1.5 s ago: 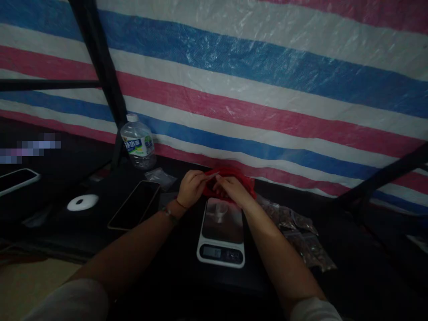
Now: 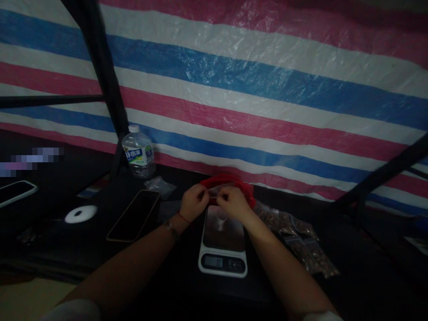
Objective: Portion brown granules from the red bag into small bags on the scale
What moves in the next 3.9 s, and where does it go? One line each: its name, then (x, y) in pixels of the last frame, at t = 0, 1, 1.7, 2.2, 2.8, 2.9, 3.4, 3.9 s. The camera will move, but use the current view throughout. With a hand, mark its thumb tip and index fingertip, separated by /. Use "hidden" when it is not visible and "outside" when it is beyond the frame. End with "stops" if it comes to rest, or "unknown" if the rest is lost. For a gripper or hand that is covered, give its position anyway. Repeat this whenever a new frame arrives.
small clear zip bag: (214, 193) (212, 198) (198, 207) (196, 215) stops
left hand: (207, 193)/(207, 198) (216, 206)/(218, 185) (201, 220)/(208, 203) (209, 188)/(203, 186) (206, 180)/(206, 178) (208, 183)/(207, 181) (219, 183)/(214, 189) (208, 182)/(207, 184)
right hand: (219, 197)/(221, 204) (216, 199)/(211, 198) (233, 195)/(224, 196) (239, 191)/(242, 184) (244, 185)/(241, 181) (240, 187)/(238, 184) (235, 187)/(232, 182) (239, 187)/(233, 185)

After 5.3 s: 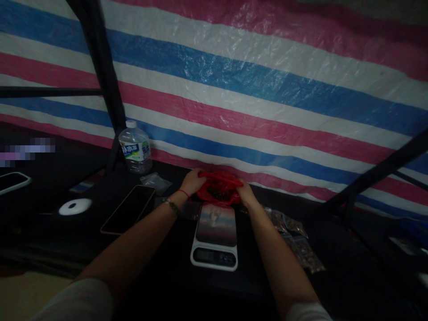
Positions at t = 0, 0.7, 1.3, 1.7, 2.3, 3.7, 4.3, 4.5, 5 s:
small clear measuring cup: (215, 215) (215, 215) (215, 215) (215, 215) (215, 215) (214, 189) stops
left hand: (206, 178)/(207, 175) (205, 180)/(206, 180) (205, 180)/(206, 180) (205, 181)/(206, 181) (203, 182)/(205, 181) (217, 191)/(215, 188) (218, 195)/(217, 188) (217, 193)/(216, 187) (215, 192)/(215, 185)
right hand: (232, 185)/(229, 182) (234, 185)/(230, 180) (233, 187)/(229, 187) (227, 188)/(226, 186) (231, 186)/(229, 184) (220, 199)/(216, 198) (221, 185)/(216, 184) (217, 185)/(213, 184) (225, 185)/(217, 183)

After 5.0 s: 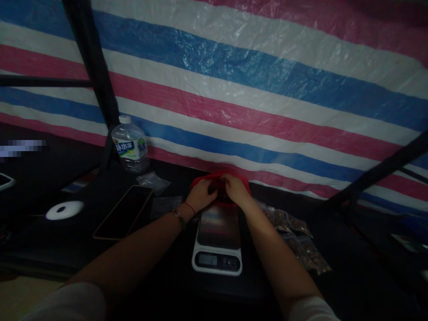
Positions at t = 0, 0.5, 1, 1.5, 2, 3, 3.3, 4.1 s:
right hand: (226, 184)/(218, 181) (222, 199)/(220, 198) (226, 194)/(222, 194) (220, 188)/(214, 185) (224, 188)/(216, 188) (223, 199)/(217, 196) (222, 199)/(218, 200) (216, 188)/(211, 184)

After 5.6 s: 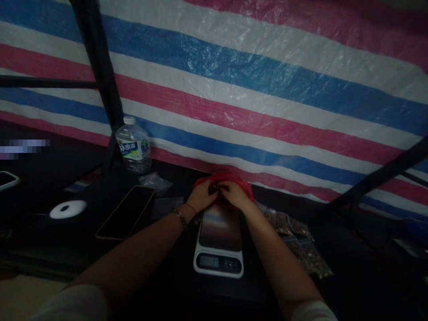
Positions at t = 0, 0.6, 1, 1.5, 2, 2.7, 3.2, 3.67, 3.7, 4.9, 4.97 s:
left hand: (217, 192)/(217, 184) (214, 185)/(216, 179) (213, 184)/(216, 178) (214, 187)/(218, 180) (216, 191)/(217, 182) (219, 194)/(219, 188) stops
right hand: (221, 189)/(214, 186) (223, 195)/(217, 194) (224, 194)/(217, 192) (225, 192)/(217, 187) (221, 198)/(216, 196) (219, 189)/(213, 186) (220, 189)/(214, 186) (221, 187)/(216, 185) (221, 187)/(216, 185) (228, 184)/(219, 182) (230, 185)/(220, 183)

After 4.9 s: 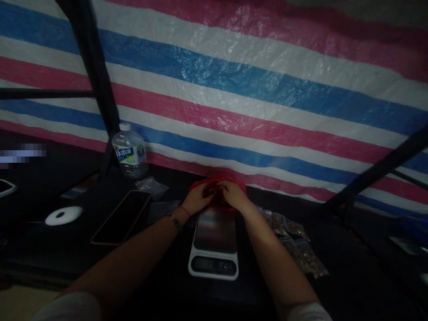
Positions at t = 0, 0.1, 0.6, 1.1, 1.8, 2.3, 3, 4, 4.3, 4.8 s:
small clear zip bag: hidden hidden hidden hidden (189, 208) (190, 192) (216, 190) (223, 181) (215, 187) (202, 196)
small clear measuring cup: (209, 192) (209, 191) (215, 219) (218, 228) stops
left hand: (213, 196)/(215, 184) (214, 197)/(216, 184) (219, 229)/(232, 206) unknown
right hand: (223, 187)/(215, 185) (225, 187)/(215, 185) (247, 186)/(233, 183) (241, 209)/(231, 211) (235, 202)/(231, 204) (234, 202)/(229, 204) (222, 187)/(218, 192) (233, 185)/(231, 188) (222, 191)/(219, 181) (224, 201)/(220, 199)

